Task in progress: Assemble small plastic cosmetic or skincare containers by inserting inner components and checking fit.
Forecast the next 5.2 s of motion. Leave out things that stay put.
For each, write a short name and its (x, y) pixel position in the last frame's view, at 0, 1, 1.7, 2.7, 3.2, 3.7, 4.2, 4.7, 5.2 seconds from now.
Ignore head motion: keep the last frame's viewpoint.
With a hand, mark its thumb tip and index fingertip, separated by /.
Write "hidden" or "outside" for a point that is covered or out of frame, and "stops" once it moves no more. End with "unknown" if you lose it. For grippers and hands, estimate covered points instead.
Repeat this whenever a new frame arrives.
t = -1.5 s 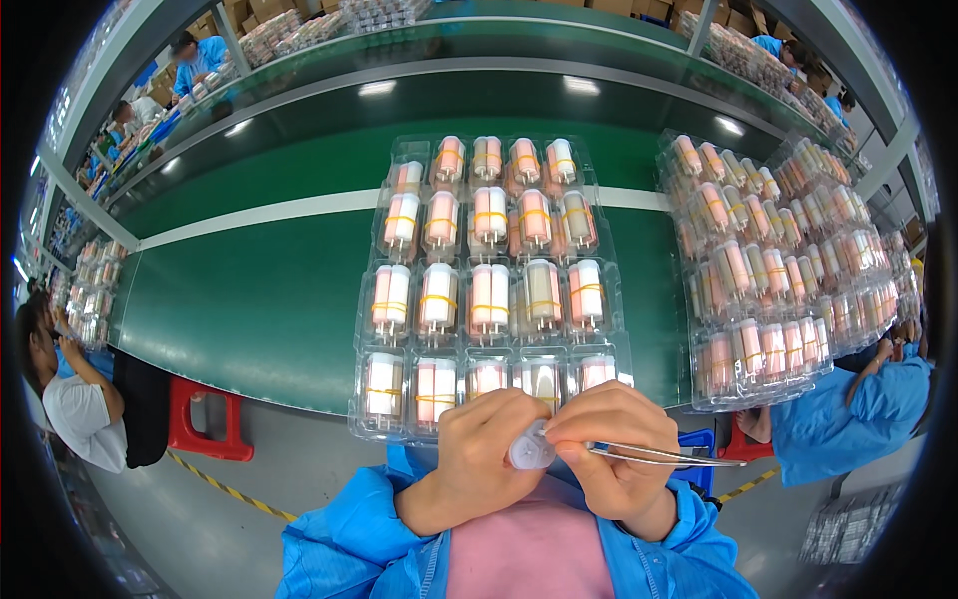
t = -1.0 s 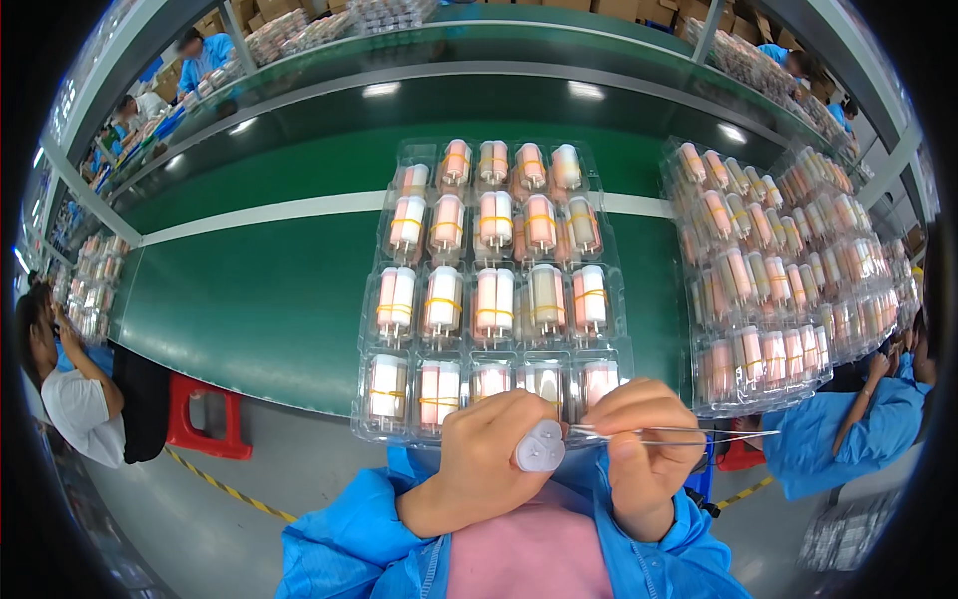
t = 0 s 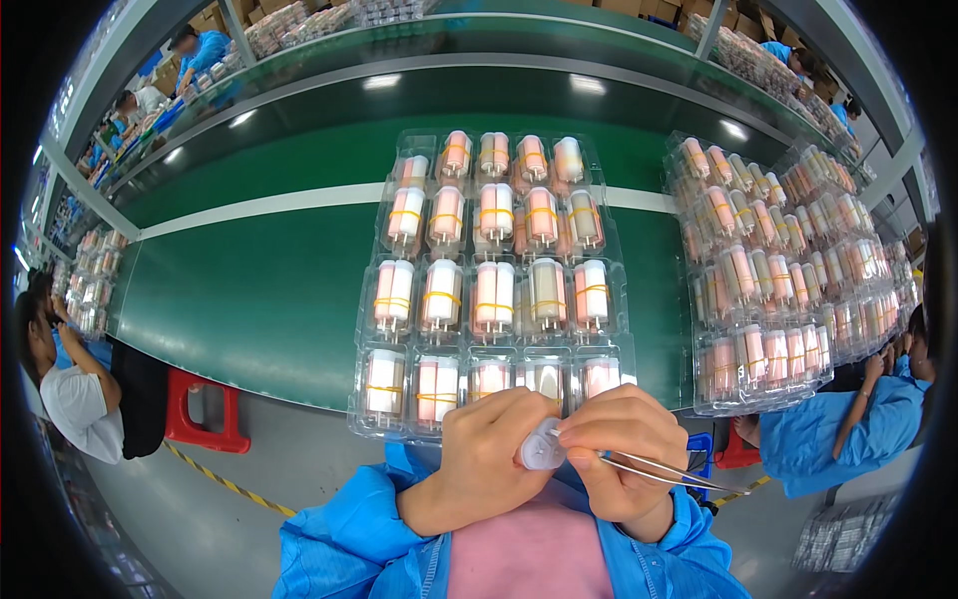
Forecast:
metal tweezers: (653, 467) (664, 426) (665, 426) (689, 400) (683, 403) (673, 398) (655, 333) (653, 335) (678, 345)
rubber-banded bundle of cosmetic tubes: (540, 446) (543, 442) (534, 435) (572, 420) (569, 430) (557, 427) (416, 158) stops
left hand: (560, 433)/(554, 417) (540, 417)/(541, 410) (577, 446)/(558, 430) (585, 460)/(572, 389) (592, 466)/(561, 395) (582, 452)/(550, 396) (438, 175)/(411, 142) (453, 151)/(435, 132) (472, 172)/(448, 124)
right hand: (559, 448)/(567, 436) (605, 427)/(602, 422) (617, 437)/(607, 415) (662, 412)/(640, 389) (651, 415)/(632, 392) (649, 401)/(634, 375) (636, 333)/(641, 322) (631, 337)/(637, 322) (651, 335)/(649, 327)

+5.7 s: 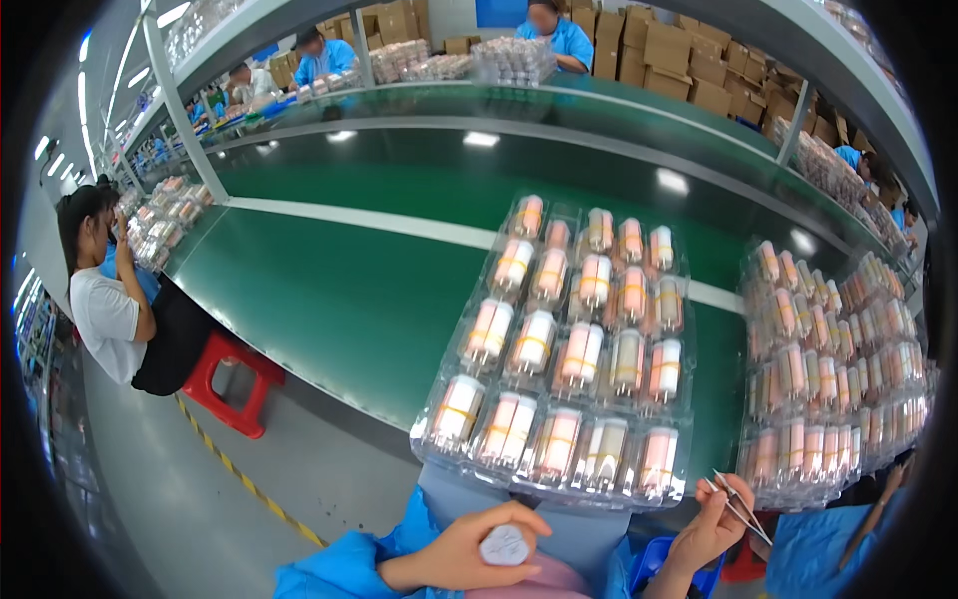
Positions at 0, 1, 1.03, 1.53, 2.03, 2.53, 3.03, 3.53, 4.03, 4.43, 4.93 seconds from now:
metal tweezers: (741, 512) (619, 563) (619, 563) (618, 559) (619, 556) (615, 563) (635, 543) (625, 549) stops
rubber-banded bundle of cosmetic tubes: (504, 545) (546, 547) (546, 546) (548, 545) (547, 545) (546, 544) (548, 537) (547, 540) stops
left hand: (539, 569)/(544, 536) (561, 557)/(559, 536) stops
right hand: (723, 490)/(729, 476) (549, 564)/(558, 544) (548, 564)/(559, 543) (548, 560)/(558, 542) (551, 555)/(560, 541) (546, 554)/(553, 542) (568, 548)/(581, 529) (559, 548)/(568, 532) stops

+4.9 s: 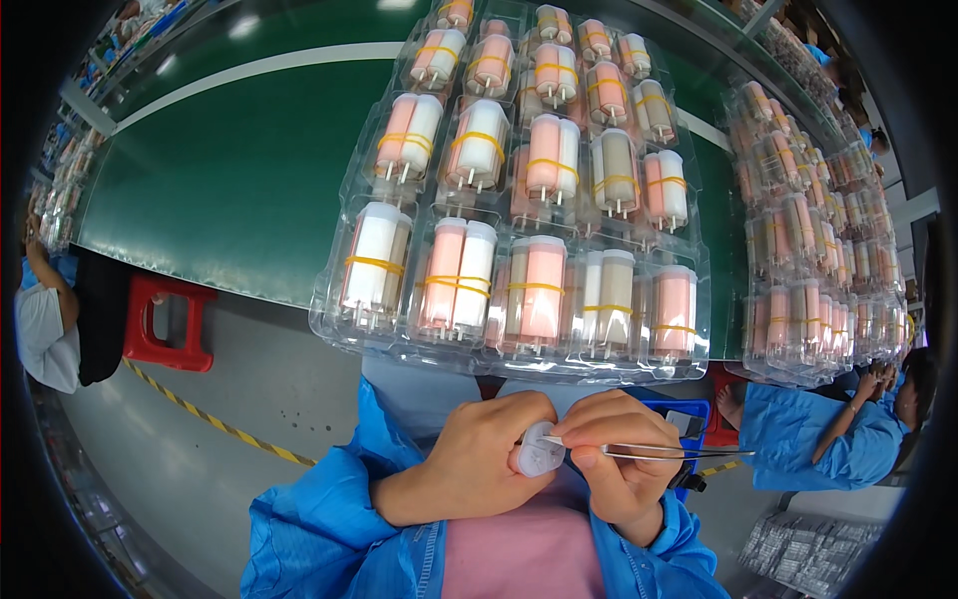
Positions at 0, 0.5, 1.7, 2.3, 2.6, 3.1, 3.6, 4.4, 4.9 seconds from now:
metal tweezers: (651, 452) (648, 458) (657, 451) (662, 452) (649, 473) (644, 464) (642, 459) (637, 480) (655, 455)
right hand: (561, 450)/(569, 436) (554, 450)/(562, 437) (579, 462)/(582, 433) (585, 467)/(591, 428) (556, 477)/(566, 454) (547, 473)/(557, 451) (549, 470)/(559, 456) (540, 470)/(550, 456) (558, 470)/(571, 442)

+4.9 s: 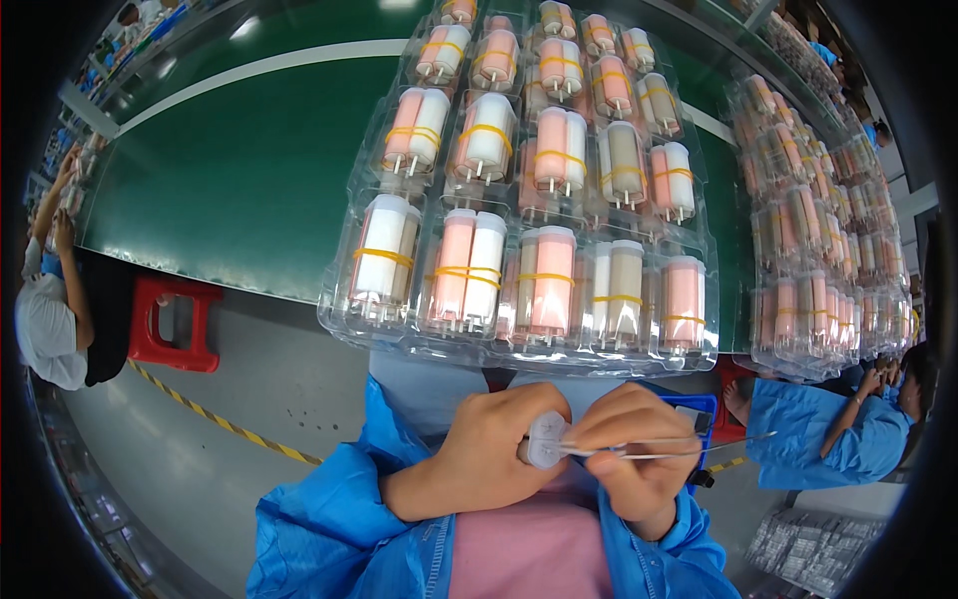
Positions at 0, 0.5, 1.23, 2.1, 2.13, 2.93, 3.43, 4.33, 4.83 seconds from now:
metal tweezers: (666, 448) (665, 438) (655, 442) (658, 437) (659, 437) (639, 484) (671, 434) (671, 424) (662, 422)
left hand: (562, 448)/(559, 421) (563, 450)/(557, 423) (564, 450)/(557, 425) (565, 449)/(557, 423) (564, 449)/(557, 423) (554, 437)/(549, 414) (558, 449)/(553, 424) (560, 459)/(579, 408) (570, 452)/(569, 411)
right hand: (568, 464)/(581, 436) (579, 446)/(586, 420) (563, 448)/(570, 429) (563, 445)/(573, 429) (564, 444)/(573, 429) (550, 448)/(557, 433) (583, 440)/(594, 411) (607, 436)/(603, 397) (591, 441)/(591, 396)

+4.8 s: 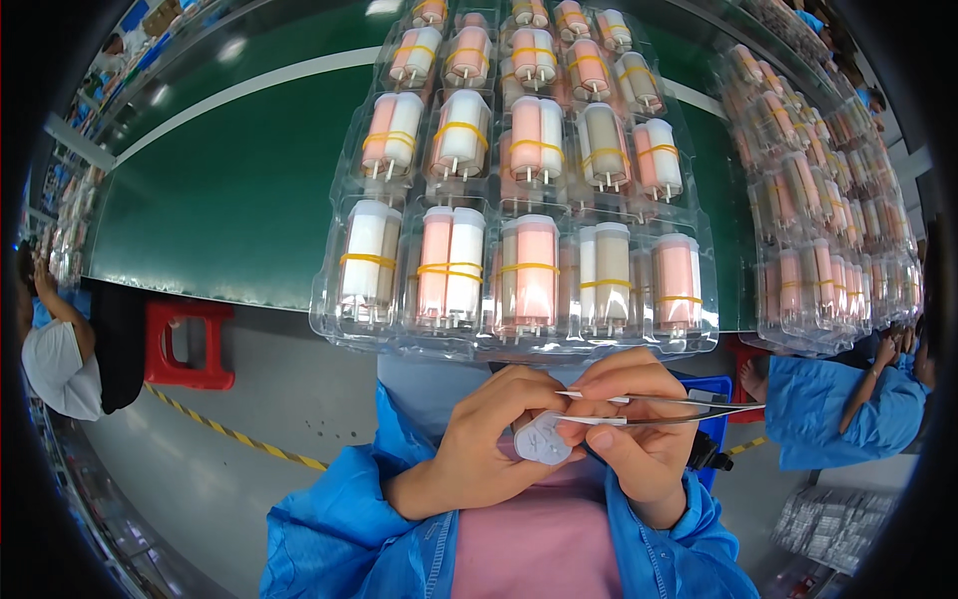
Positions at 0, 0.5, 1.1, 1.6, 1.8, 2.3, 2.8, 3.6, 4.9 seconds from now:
metal tweezers: (662, 409) (657, 438) (635, 442) (635, 439) (636, 441) (629, 478) (667, 417) (645, 427) (645, 439)
left hand: (574, 444)/(568, 403) (568, 443)/(558, 415) (563, 436)/(549, 413) (565, 434)/(550, 413) (565, 433)/(549, 413) (551, 433)/(545, 409) (563, 438)/(550, 415) stops
right hand: (589, 432)/(586, 386) (568, 456)/(573, 428) (541, 459)/(546, 438) (541, 456)/(546, 439) (539, 457)/(545, 440) (528, 460)/(536, 444) (588, 439)/(592, 398) (554, 445)/(558, 423) (549, 441)/(550, 431)

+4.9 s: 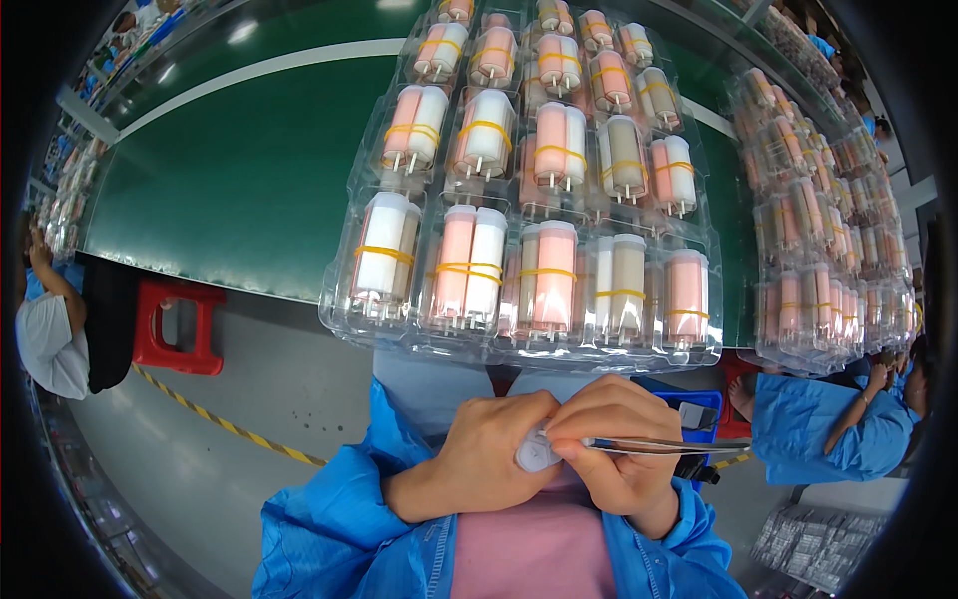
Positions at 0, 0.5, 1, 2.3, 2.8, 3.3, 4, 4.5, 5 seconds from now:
metal tweezers: (651, 446) (694, 427) (681, 426) (685, 420) (684, 434) (676, 452) (676, 454) (681, 442) (775, 337)
rubber-banded bundle of cosmetic tubes: (537, 448) (539, 445) (538, 442) (561, 447) (555, 437) (553, 442) (553, 441) (555, 444) (469, 281)
left hand: (564, 450)/(553, 427) (570, 452)/(558, 431) (578, 462)/(562, 440) (573, 475)/(582, 418) (561, 438)/(574, 394) (562, 440)/(572, 397) (554, 443)/(575, 399) (560, 437)/(574, 400) (537, 330)/(508, 201)
right hand: (557, 445)/(559, 435) (607, 433)/(617, 407) (605, 436)/(611, 407) (615, 433)/(622, 398) (613, 445)/(617, 419) (592, 460)/(599, 441) (579, 459)/(592, 442) (582, 453)/(591, 441) (751, 310)/(746, 295)

